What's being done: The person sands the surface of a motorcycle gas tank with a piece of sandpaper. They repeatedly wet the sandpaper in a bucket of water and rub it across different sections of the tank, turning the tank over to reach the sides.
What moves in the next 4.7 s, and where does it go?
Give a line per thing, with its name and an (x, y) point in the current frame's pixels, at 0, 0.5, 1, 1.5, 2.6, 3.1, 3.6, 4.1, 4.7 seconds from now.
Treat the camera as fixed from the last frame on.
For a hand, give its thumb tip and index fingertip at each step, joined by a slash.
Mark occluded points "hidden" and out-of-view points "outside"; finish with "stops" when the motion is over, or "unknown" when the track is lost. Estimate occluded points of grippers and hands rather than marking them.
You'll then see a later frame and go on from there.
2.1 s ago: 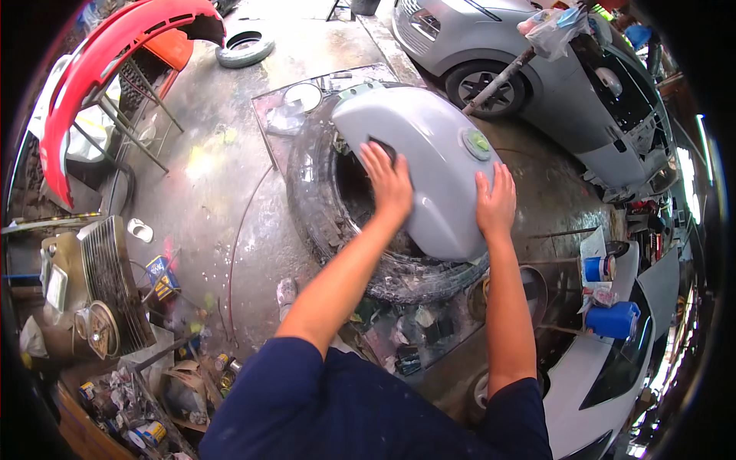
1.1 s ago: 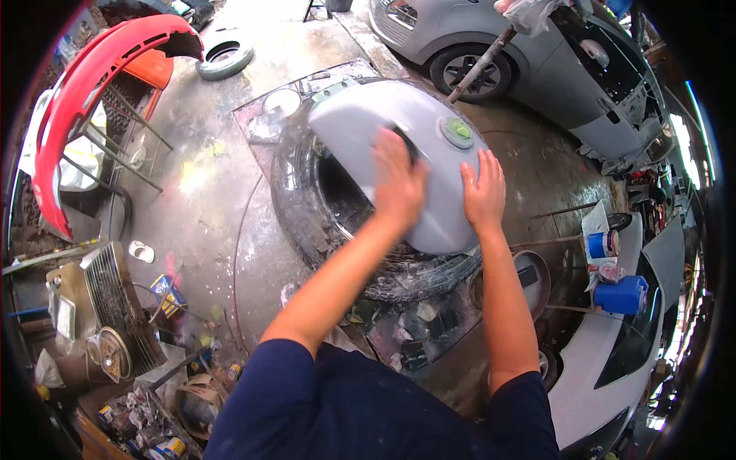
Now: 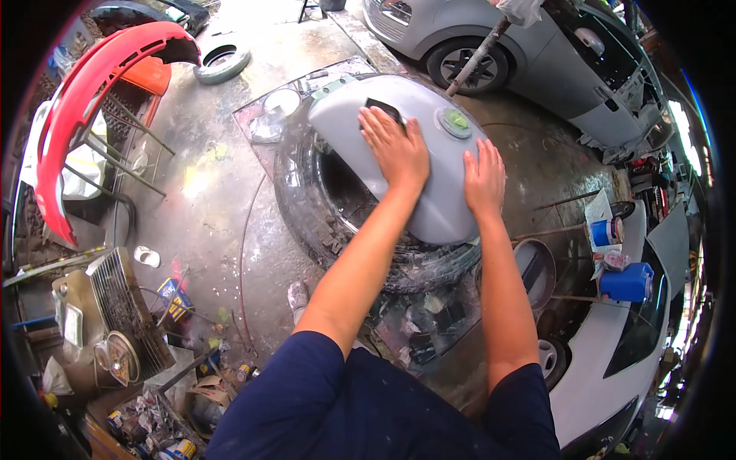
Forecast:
dark gray sandpaper piece: (383, 113) (335, 101) (344, 99) (405, 128) (388, 106) (402, 147) (365, 154) (370, 203) (304, 214)
left hand: (413, 120)/(370, 109) (358, 99)/(327, 96) (367, 112)/(335, 96) (420, 154)/(405, 117) (408, 134)/(388, 103) (428, 169)/(394, 143) (387, 161)/(356, 148) (368, 196)/(380, 190) (293, 212)/(311, 214)

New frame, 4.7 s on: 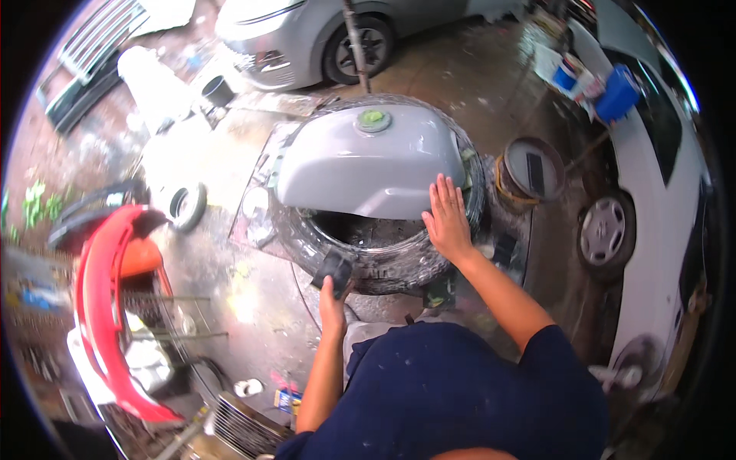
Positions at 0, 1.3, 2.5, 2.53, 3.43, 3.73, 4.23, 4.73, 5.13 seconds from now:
dark gray sandpaper piece: (333, 273) (373, 259) (462, 177) (462, 179) (435, 184) (462, 191) (469, 184) (420, 214) (432, 192)
left hand: (324, 277)/(339, 268) (370, 259)/(381, 267) (350, 128)/(358, 112) (350, 128)/(358, 112) (344, 128)/(352, 111) (345, 130)/(355, 112) (343, 128)/(353, 110) (337, 122)/(347, 107) (333, 120)/(344, 106)
right hand: (426, 215)/(435, 185) (389, 266)/(363, 239) (452, 158)/(470, 185) (442, 157)/(463, 183) (409, 175)/(442, 188) (431, 182)/(459, 194) (447, 179)/(474, 191) (414, 198)/(427, 210) (419, 202)/(431, 213)

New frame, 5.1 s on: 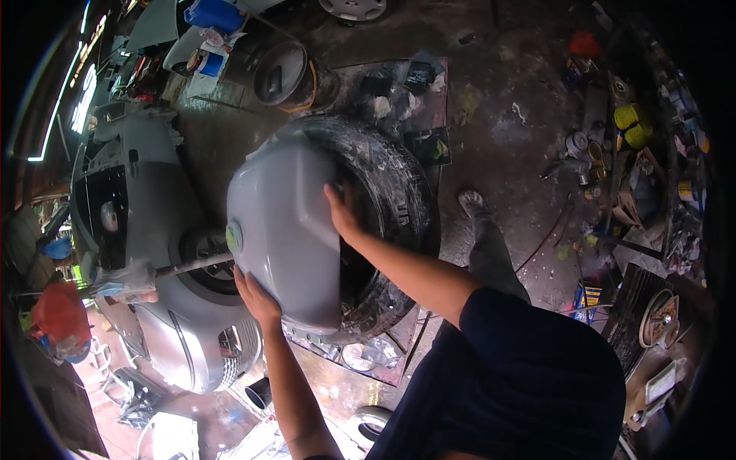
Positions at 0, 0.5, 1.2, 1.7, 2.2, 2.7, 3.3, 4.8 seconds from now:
dark gray sandpaper piece: (310, 170) (272, 158) (267, 168) (243, 191) hidden hidden hidden hidden
left hand: (247, 276)/(236, 266) (251, 280)/(239, 268) (257, 296)/(250, 291) (264, 295)/(257, 296) (269, 284)/(257, 290) (273, 288)/(260, 289) (264, 286)/(255, 290) (267, 284)/(257, 288)
right hand: (322, 181)/(339, 169) (270, 167)/(272, 148) (281, 182)/(271, 160) (261, 201)/(242, 188) (252, 208)/(238, 205) (301, 284)/(273, 277) (257, 209)/(240, 208) (244, 217)/(238, 218)

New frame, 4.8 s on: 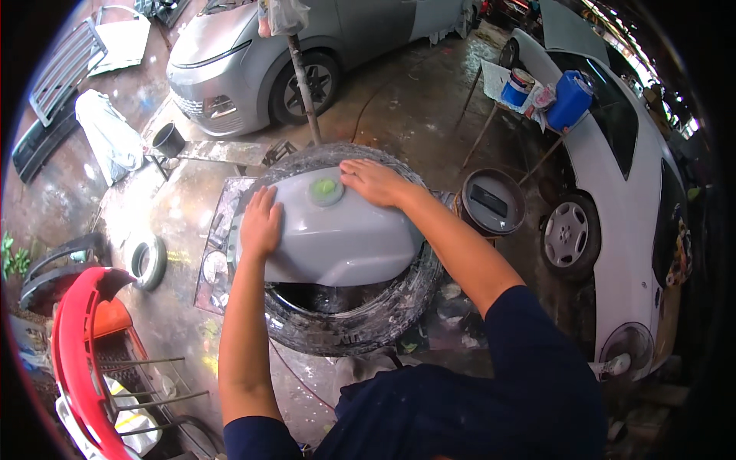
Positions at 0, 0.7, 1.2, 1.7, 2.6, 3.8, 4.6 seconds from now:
dark gray sandpaper piece: hidden (394, 236) (467, 297) (470, 281) (444, 289) (442, 285) (447, 323)
left hand: (277, 205)/(273, 189) (353, 229)/(344, 200) (374, 169)/(345, 162) (387, 202)/(358, 176) (394, 216)/(368, 187) (294, 245)/(271, 223) (297, 259)/(266, 243)
right hand: (345, 181)/(345, 165) (389, 273)/(390, 242) (465, 314)/(465, 290) (472, 297)/(470, 273) (447, 305)/(444, 278) (442, 295)/(436, 270) (443, 328)/(443, 297)

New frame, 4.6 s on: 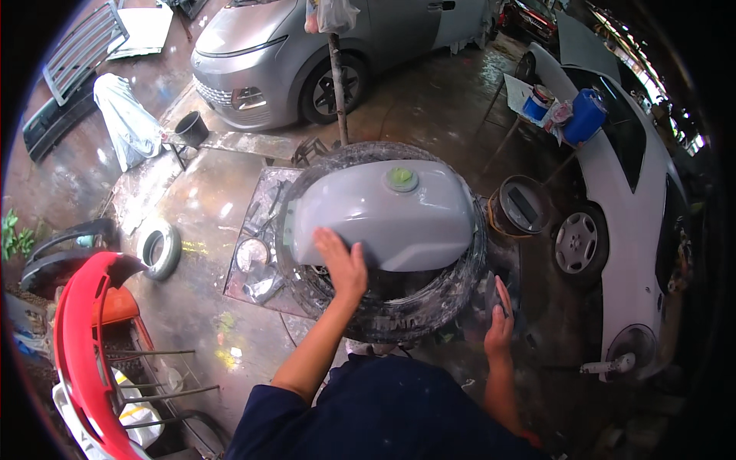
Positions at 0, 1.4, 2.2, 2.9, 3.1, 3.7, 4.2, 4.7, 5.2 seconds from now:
dark gray sandpaper piece: (501, 302) (482, 327) (460, 338) hidden hidden hidden hidden hidden hidden
yellow-backed sandpaper sheet: hidden hidden hidden hidden hidden (501, 284) (546, 274) (558, 262) (551, 229)
left hand: (358, 245)/(327, 229) (308, 185)/(312, 185) (319, 266)/(305, 251) (500, 329)/(503, 316) (497, 316)/(498, 304) (499, 281)/(496, 276) (541, 273)/(537, 263) (551, 272)/(550, 269) (549, 245)/(547, 245)
right hand: (499, 306)/(497, 280) (482, 340)/(487, 316) (468, 336)/(464, 328) (510, 433)/(510, 429) (490, 456)/(491, 453) (548, 403)/(545, 402) (580, 291)/(572, 286) (568, 246)/(567, 248) (556, 212)/(546, 210)

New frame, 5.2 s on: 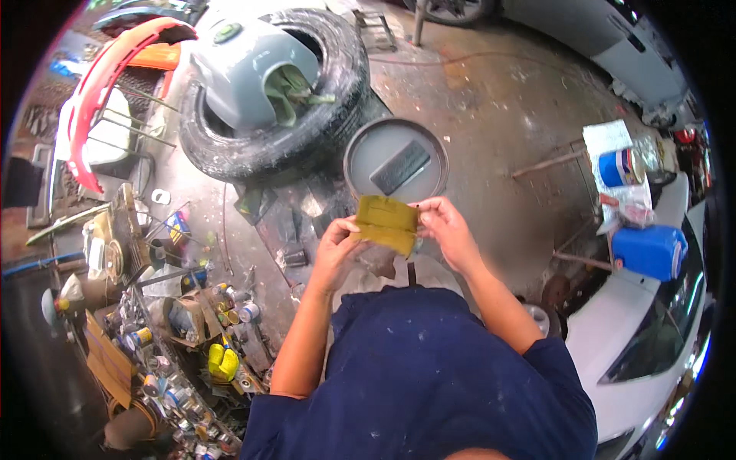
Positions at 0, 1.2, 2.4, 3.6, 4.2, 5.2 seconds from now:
yellow-backed sandpaper sheet: (386, 224) (415, 123) (392, 28) (265, 57) hidden (284, 68)
left hand: (357, 234)/(356, 231) (367, 155)/(353, 162) (204, 88)/(197, 109) (216, 107)/(206, 121) (214, 105)/(204, 122) (235, 133)/(231, 153)
right hand: (422, 219)/(419, 205) (426, 128)/(428, 120) (391, 24)/(380, 28) (261, 60)/(255, 57) (238, 45)/(238, 51) (281, 55)/(272, 68)

